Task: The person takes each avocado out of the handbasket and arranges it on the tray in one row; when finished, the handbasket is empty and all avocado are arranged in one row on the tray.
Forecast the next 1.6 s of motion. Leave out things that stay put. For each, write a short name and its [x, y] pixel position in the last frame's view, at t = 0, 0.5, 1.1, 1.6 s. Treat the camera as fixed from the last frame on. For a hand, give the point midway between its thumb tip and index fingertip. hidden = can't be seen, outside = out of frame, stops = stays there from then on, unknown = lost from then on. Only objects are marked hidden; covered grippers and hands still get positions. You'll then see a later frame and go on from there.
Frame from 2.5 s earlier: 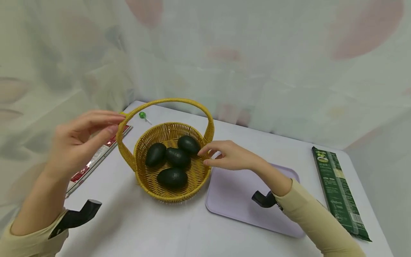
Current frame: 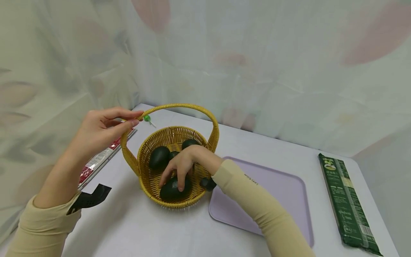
dark green avocado: [175, 190] [175, 190] [178, 187] [190, 179]
right hand: [164, 190] [165, 193] [168, 191] [180, 181]

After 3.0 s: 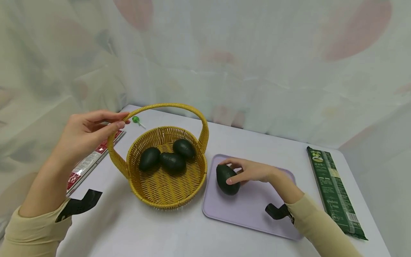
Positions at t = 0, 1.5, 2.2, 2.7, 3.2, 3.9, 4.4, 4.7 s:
right hand: [219, 174] [216, 171] [219, 168] [224, 165] [217, 161] [188, 160] [168, 158] [163, 158]

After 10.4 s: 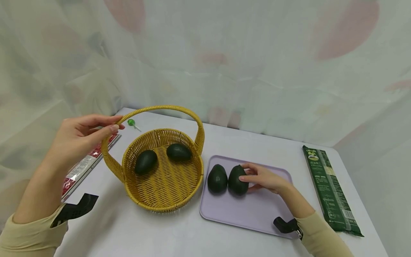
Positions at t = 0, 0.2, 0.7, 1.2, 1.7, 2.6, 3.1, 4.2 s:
right hand: [236, 175] [235, 175] [236, 175] [237, 176] [237, 175] [235, 161] [207, 160] [158, 157]

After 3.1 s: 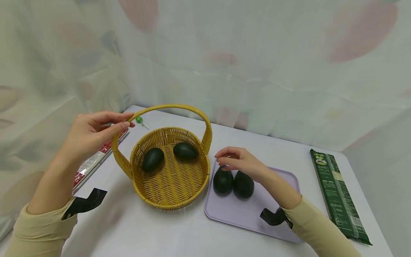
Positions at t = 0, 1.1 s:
right hand: [213, 160] [165, 155]

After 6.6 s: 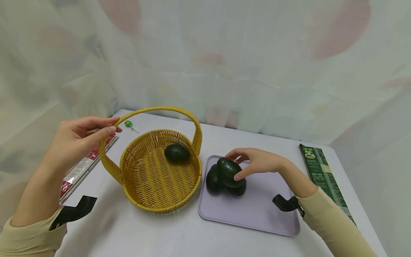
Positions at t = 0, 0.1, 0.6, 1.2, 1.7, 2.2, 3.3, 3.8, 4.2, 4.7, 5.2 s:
dark green avocado: [230, 172] [233, 173] [252, 177] [260, 181] [257, 183] stops
right hand: [225, 170] [228, 170] [248, 174] [258, 177] [255, 180] [256, 179] [245, 163] [213, 164] [188, 164] [166, 159] [165, 153]

